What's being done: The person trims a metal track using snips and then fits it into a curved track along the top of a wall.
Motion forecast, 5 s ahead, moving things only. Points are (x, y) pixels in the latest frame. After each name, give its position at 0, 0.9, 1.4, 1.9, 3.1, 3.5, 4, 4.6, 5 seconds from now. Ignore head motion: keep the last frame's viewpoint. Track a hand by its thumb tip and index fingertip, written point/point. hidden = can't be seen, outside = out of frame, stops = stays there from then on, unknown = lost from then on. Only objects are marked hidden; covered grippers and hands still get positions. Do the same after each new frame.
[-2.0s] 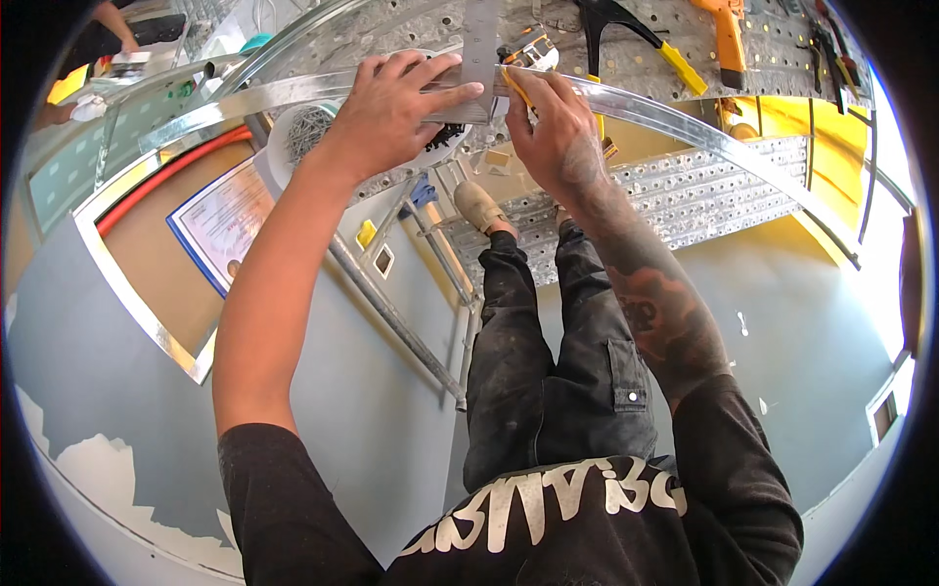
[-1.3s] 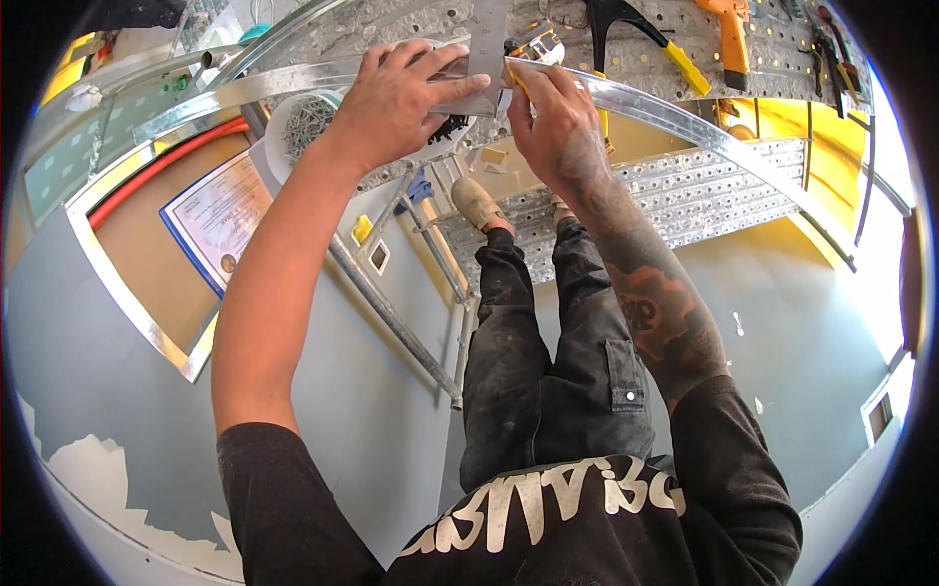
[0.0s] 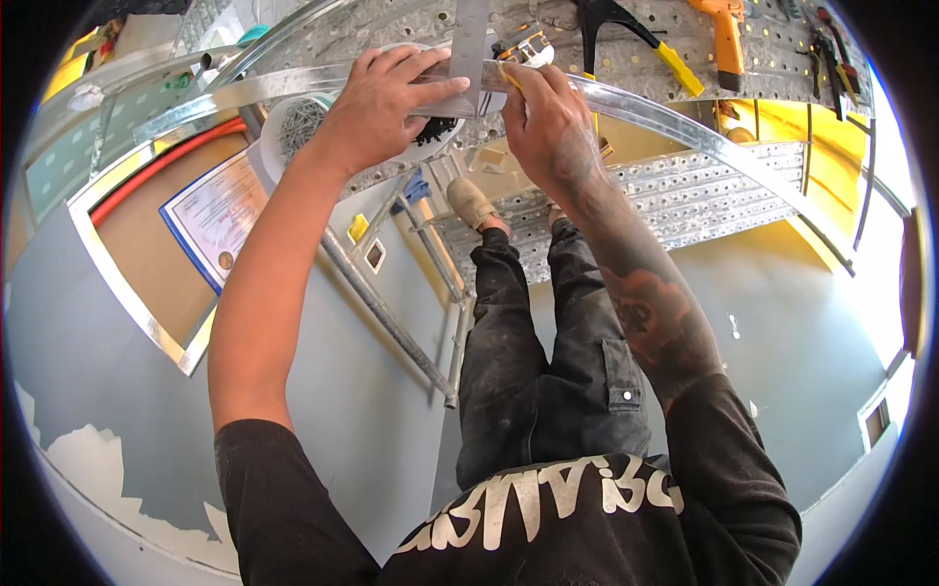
long metal track: (594, 95) (564, 87) (603, 97) (615, 108) (662, 129) (595, 106) (681, 156) (738, 142) (692, 98)
steel try square: (468, 59) (469, 57) (467, 53) (627, 24) outside stops
yellow pencil: (511, 79) (535, 72) (549, 69) (678, 34) (781, 44) stops
yellow-handled tin snips: (830, 67) (830, 67) (830, 67) (830, 67) (830, 67) (830, 67) (823, 53) (758, 398) (576, 376)
left hand: (420, 112)/(465, 87) (416, 114)/(465, 87) (434, 120)/(465, 78) (436, 117)/(441, 66) (414, 97)/(436, 50) (435, 105)/(452, 55) (409, 162)/(394, 94) (485, 68)/(470, 19) (493, 57)/(468, 17)
right hand: (514, 95)/(513, 73) (498, 159)/(487, 139) (525, 109)/(532, 78) (655, 30)/(641, 11) (745, 179)/(754, 162) (808, 86)/(807, 72) (838, 75)/(831, 77) (745, 447)/(749, 431) (573, 399)/(605, 373)

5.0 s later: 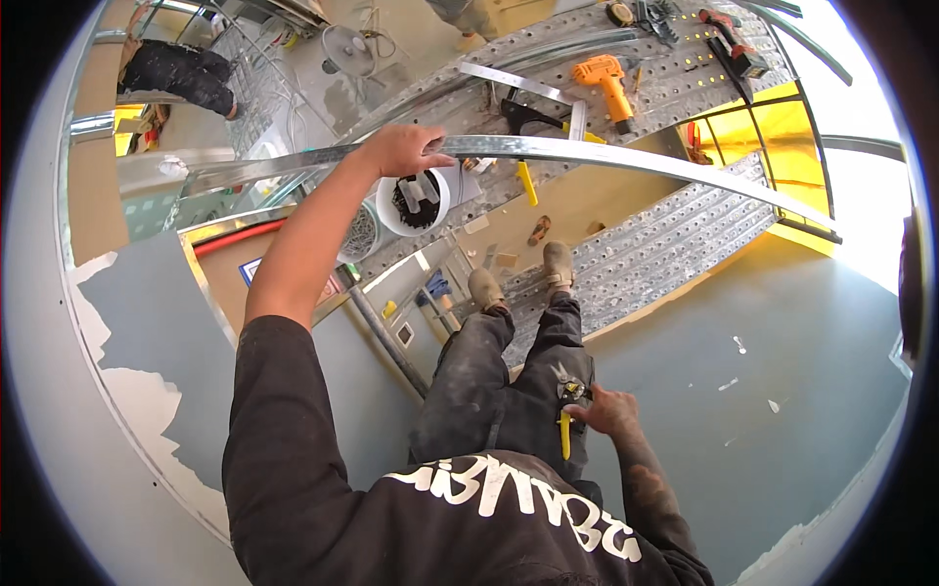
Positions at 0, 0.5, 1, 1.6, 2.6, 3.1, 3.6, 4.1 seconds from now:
long metal track: (572, 151) (556, 136) (554, 138) (561, 140) (562, 140) (553, 129) stops
yellow-handled tin snips: (569, 396) (594, 339) (467, 214) (459, 209) (456, 202) (464, 211) (460, 204) (457, 201)
left hand: (448, 164)/(435, 144) (454, 148)/(434, 136) (452, 146)/(428, 140) (452, 146)/(428, 142) (418, 145)/(435, 142) (442, 133)/(430, 137) stops
right hand: (566, 411)/(597, 392) (585, 358)/(592, 343) (464, 250)/(469, 237) (449, 248)/(462, 211) (446, 227)/(459, 217) (455, 247)/(468, 235) (447, 239)/(459, 234) (445, 237)/(459, 228)

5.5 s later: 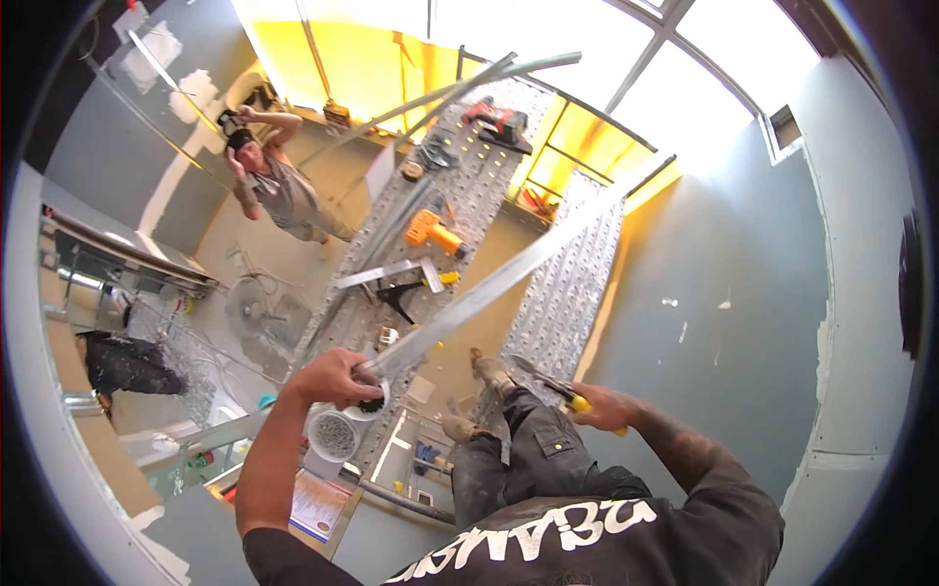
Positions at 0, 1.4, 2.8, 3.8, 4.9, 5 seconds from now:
long metal track: (491, 287) (759, 401) (754, 403) (768, 385) (771, 344) (770, 343)
short metal track offcut: hidden hidden (640, 527) (633, 526) (502, 514) (425, 452)
yellow-handled tin snips: (558, 388) (714, 497) (689, 522) (709, 533) (759, 399) (756, 404)
left hand: (379, 396)/(371, 391) (702, 486)/(709, 423) (729, 446)/(720, 475) (739, 467)/(709, 510) (210, 308)/(526, 373) (57, 289)/(298, 313)
right hand: (576, 419)/(567, 397) (702, 543)/(727, 493) (681, 553)/(692, 522) (685, 541)/(700, 522) (786, 378)/(768, 363) (784, 386)/(766, 371)

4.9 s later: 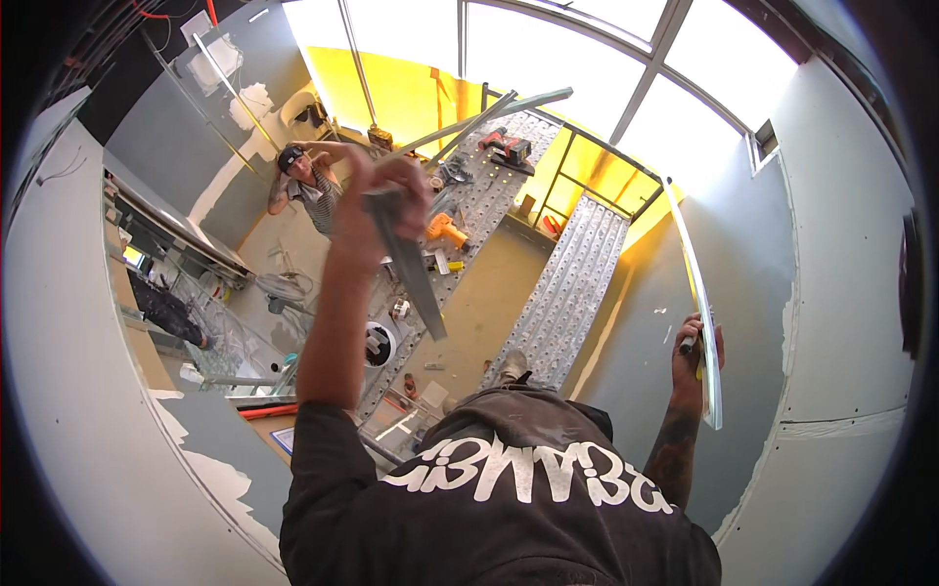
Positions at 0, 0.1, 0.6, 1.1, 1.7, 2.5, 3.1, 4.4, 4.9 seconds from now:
long metal track: (698, 293) (700, 294) (704, 292) (718, 283) (736, 275) (716, 269) (714, 274) (578, 238) (550, 224)
short metal track offcut: (411, 271) (385, 232) (364, 212) (373, 228) (311, 193) (307, 232) (320, 231) hidden hidden
yellow-handled tin snips: (695, 346) (695, 352) (708, 366) (728, 358) (746, 352) (730, 348) (722, 338) (593, 267) (635, 288)
left hand: (341, 149)/(415, 184) (281, 141)/(357, 164) (348, 171)/(322, 170) (361, 192)/(344, 195) (289, 177)/(283, 182) (303, 220)/(298, 233) (323, 216)/(317, 224) (560, 285)/(542, 238) (489, 261)/(464, 239)
right hand: (721, 326)/(699, 312) (722, 336)/(701, 321) (732, 343)/(714, 332) (750, 336)/(732, 324) (771, 333)/(749, 321) (754, 330)/(733, 321) (748, 326)/(724, 311) (597, 243)/(575, 241) (641, 270)/(637, 275)

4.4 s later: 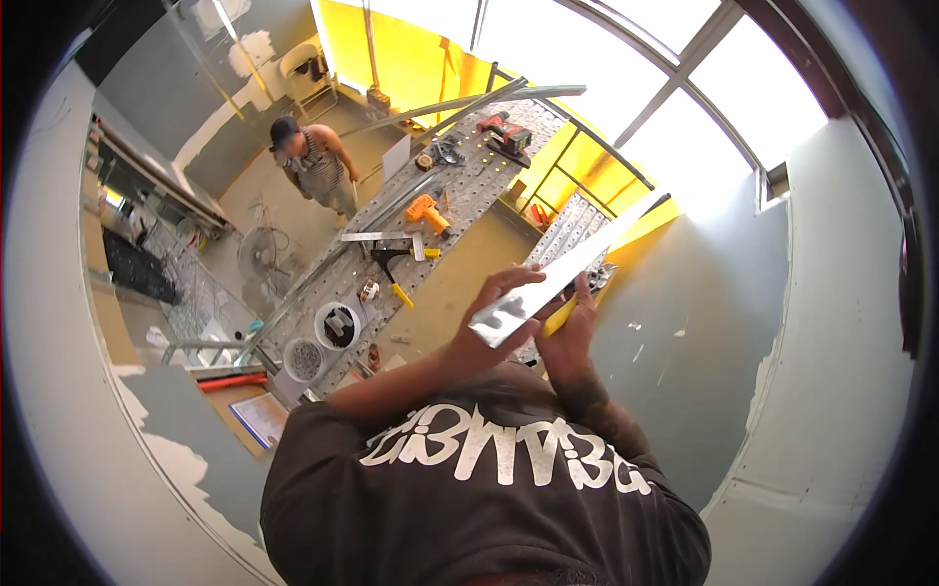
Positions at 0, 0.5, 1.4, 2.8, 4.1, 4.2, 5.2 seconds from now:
long metal track: (565, 271) (537, 248) (551, 219) (496, 327) (477, 173) (474, 178) (547, 119)
yellow-handled tin snips: (575, 300) (615, 320) (619, 310) (606, 246) (644, 234) (643, 234) (646, 218)
left hand: (535, 326)/(525, 270) (463, 281)/(439, 251) (367, 261)/(393, 253) (169, 571)/(191, 551) (208, 96)/(227, 72) (223, 119)/(245, 79) (368, 9)/(415, 1)
right hand: (584, 275)/(561, 268) (624, 302)/(619, 307) (620, 301)/(607, 307) (611, 222)/(599, 226) (656, 217)/(639, 222) (656, 217)/(640, 222) (650, 201)/(643, 206)

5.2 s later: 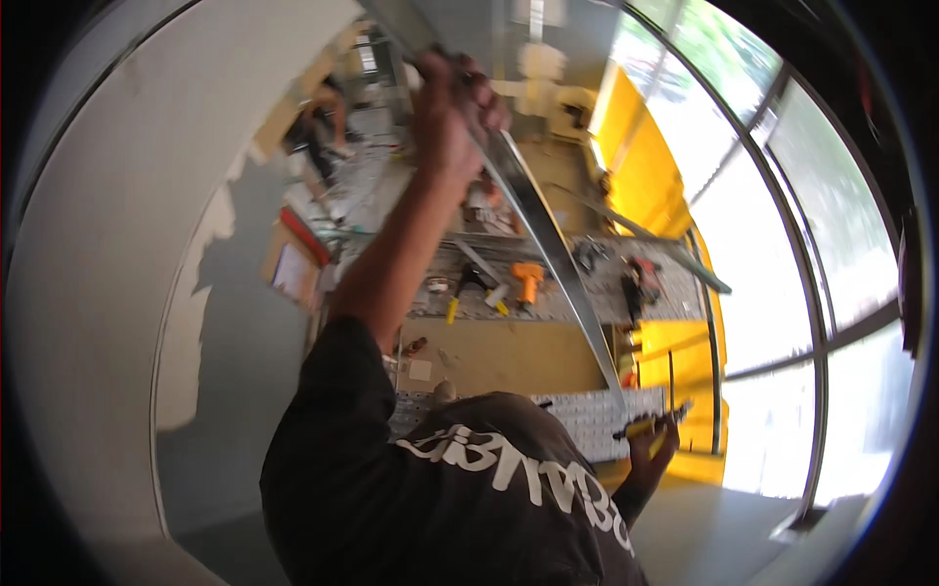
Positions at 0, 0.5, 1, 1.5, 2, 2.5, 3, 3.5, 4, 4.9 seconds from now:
long metal track: (528, 205) (600, 215) (661, 233) (733, 519) outside (732, 555) outside hidden hidden hidden
yellow-handled tin snips: (653, 425) (643, 496) (574, 542) outside outside outside outside hidden hidden hidden
left hand: (399, 62)/(456, 67) (426, 20)/(496, 35) (599, 65)/(676, 121) unknown
right hand: (670, 413)/(661, 413) (653, 491)/(648, 483) (582, 542)/(579, 533) outside outside outside outside unknown

